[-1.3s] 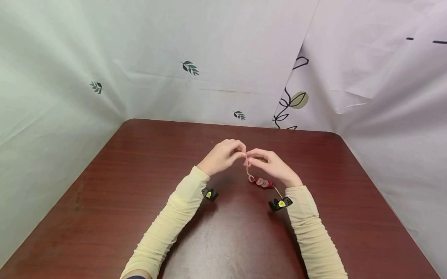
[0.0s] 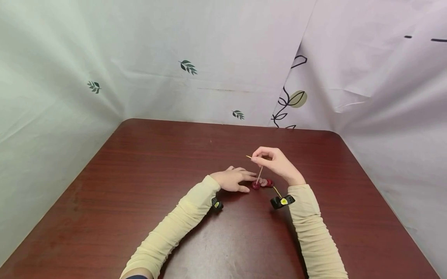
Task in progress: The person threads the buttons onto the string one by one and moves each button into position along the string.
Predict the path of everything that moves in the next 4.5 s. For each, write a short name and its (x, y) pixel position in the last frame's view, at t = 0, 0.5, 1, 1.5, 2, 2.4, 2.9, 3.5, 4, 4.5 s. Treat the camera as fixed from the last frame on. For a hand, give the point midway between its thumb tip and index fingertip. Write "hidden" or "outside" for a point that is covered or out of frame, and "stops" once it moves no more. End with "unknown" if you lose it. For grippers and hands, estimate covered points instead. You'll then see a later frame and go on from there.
pale pink button: (247, 179) (244, 179) (242, 182) (242, 180) (242, 161) (241, 158) (241, 158) (242, 159) (244, 161) (245, 161)
left hand: (251, 187) (244, 185) (242, 184) (241, 183) (242, 164) (240, 160) (239, 159) (240, 160) (242, 163) (244, 163)

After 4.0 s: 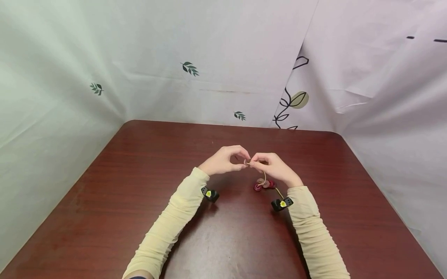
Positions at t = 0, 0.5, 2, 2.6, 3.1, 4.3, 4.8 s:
yellow string: (265, 177) (265, 176) (263, 173) (258, 172) (254, 172) (248, 174) (238, 177)
pale pink button: (246, 162) (247, 162) (250, 161) (253, 157) (252, 160) (252, 182) (251, 182)
left hand: (245, 164) (246, 165) (244, 161) (241, 162) (240, 159) (235, 160) (216, 167)
right hand: (248, 167) (248, 168) (249, 162) (252, 157) (251, 161) (252, 181) (256, 177)

